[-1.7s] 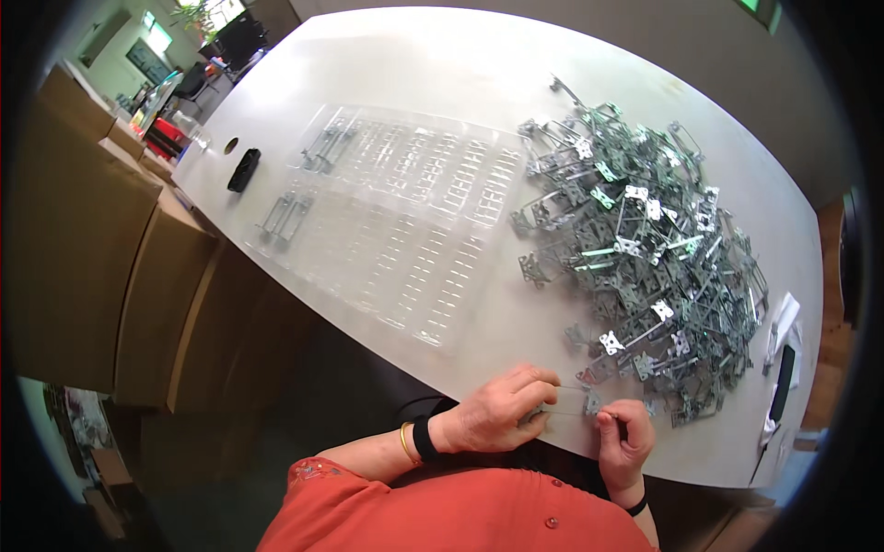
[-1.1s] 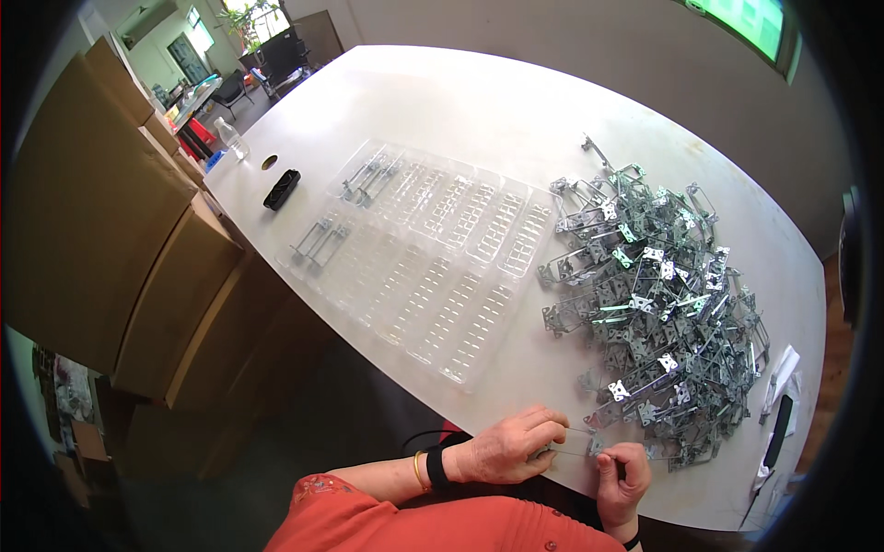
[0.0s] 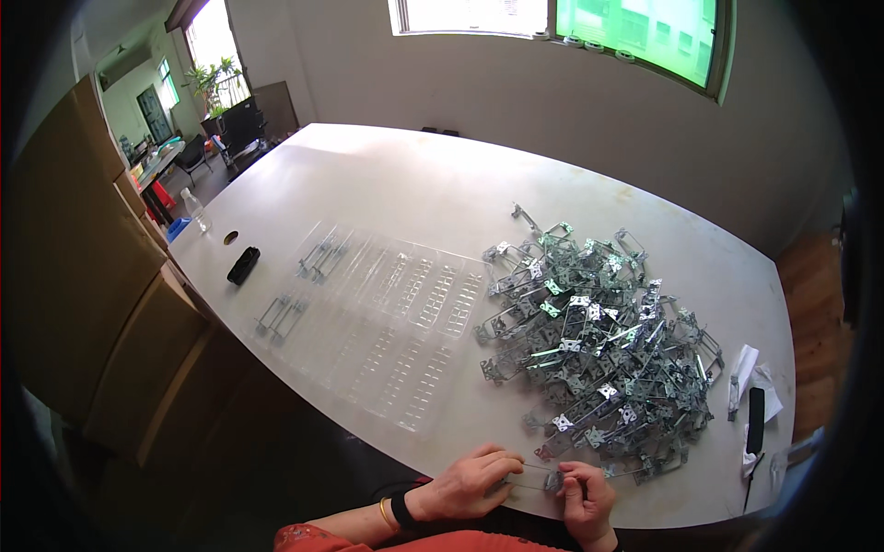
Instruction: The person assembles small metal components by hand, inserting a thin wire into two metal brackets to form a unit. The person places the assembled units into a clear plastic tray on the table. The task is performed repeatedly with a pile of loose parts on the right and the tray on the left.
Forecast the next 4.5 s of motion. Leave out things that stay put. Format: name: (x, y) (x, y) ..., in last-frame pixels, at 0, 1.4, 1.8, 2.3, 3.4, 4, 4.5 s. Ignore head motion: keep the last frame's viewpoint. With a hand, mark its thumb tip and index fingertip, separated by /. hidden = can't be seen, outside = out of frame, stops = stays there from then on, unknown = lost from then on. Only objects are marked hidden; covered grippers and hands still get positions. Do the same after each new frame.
thin dark metal pick tool: (576, 482) (533, 491) (530, 489) (534, 493) (573, 478) stops
left hand: (508, 487)/(520, 469) (518, 480)/(510, 465) (518, 487)/(515, 454) (517, 491)/(516, 451) (506, 490)/(526, 461) (518, 501)/(544, 473) (522, 500)/(543, 471)
right hand: (566, 478)/(569, 475) (532, 495)/(536, 490) (530, 500)/(535, 495) (535, 499)/(538, 492) (569, 480)/(573, 471) (563, 480)/(569, 473) (561, 481)/(567, 475)

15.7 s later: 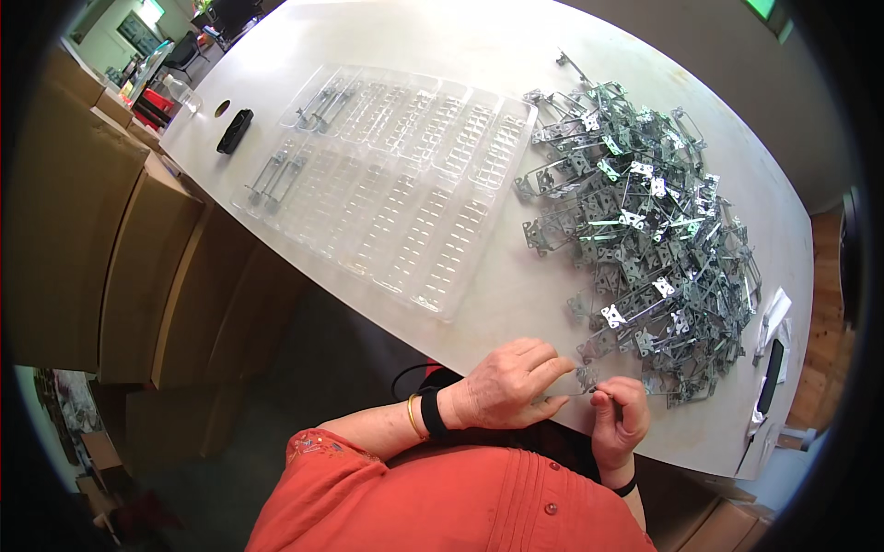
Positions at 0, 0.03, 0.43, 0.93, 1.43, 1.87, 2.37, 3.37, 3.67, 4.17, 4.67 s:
metal bracket frame with two end plates: (564, 386) (564, 386) (563, 386) (566, 383) (570, 375) (561, 370) (564, 372) (523, 351) (523, 357) (542, 341) (554, 376)
left hand: (559, 397)/(573, 365) (560, 397)/(573, 365) (560, 397)/(572, 366) (559, 395)/(572, 365) (557, 389)/(573, 359) (543, 384)/(564, 348) (549, 387)/(578, 354) (532, 354)/(535, 310) (524, 331)/(514, 315) (516, 330)/(500, 332) (530, 361)/(513, 365)
right hand: (591, 392)/(602, 388) (591, 392)/(603, 389) (592, 393)/(603, 389) (610, 390)/(609, 384) stops

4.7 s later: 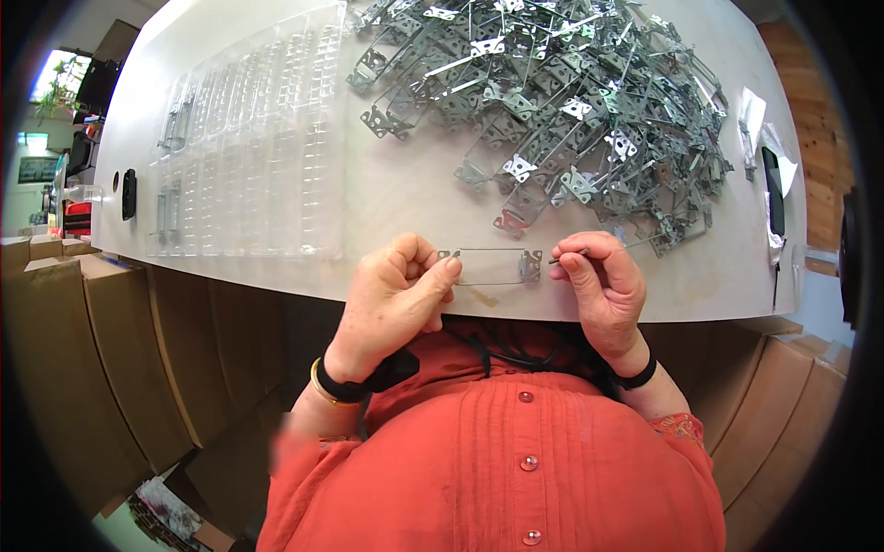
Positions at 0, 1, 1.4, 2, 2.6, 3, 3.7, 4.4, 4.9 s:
left hand: (452, 261)/(438, 272) (456, 262)/(453, 241) (457, 263)/(453, 244) (460, 262)/(454, 247) (475, 260)/(466, 247) (480, 262)/(473, 246) (457, 265)/(451, 251) stops
right hand: (564, 259)/(563, 249) (552, 256)/(554, 245) (552, 256)/(554, 246) (554, 256)/(556, 247) (565, 255)/(565, 253) (575, 253)/(571, 248) (556, 251)/(554, 238) (546, 254)/(551, 241) (549, 257)/(553, 244)

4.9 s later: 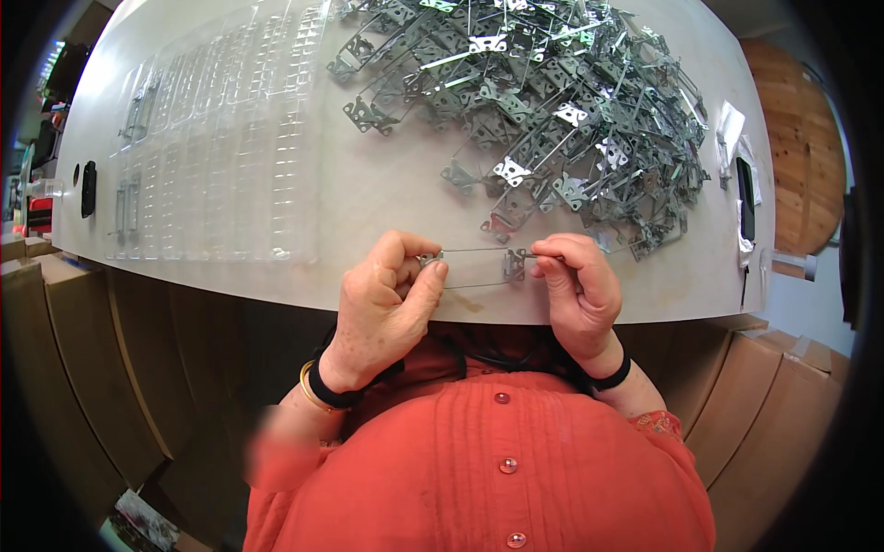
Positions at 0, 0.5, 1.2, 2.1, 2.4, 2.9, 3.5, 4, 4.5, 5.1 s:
thin dark metal pick tool: (544, 257) (542, 276) stops
right hand: (532, 261)/(538, 249) (529, 278)/(538, 266) (531, 278)/(541, 270) (534, 280)/(543, 272) (537, 278)/(543, 271) (538, 278)/(539, 268) (533, 278)/(538, 270) (528, 279)/(533, 270) (525, 281)/(535, 271) (520, 283)/(534, 273)

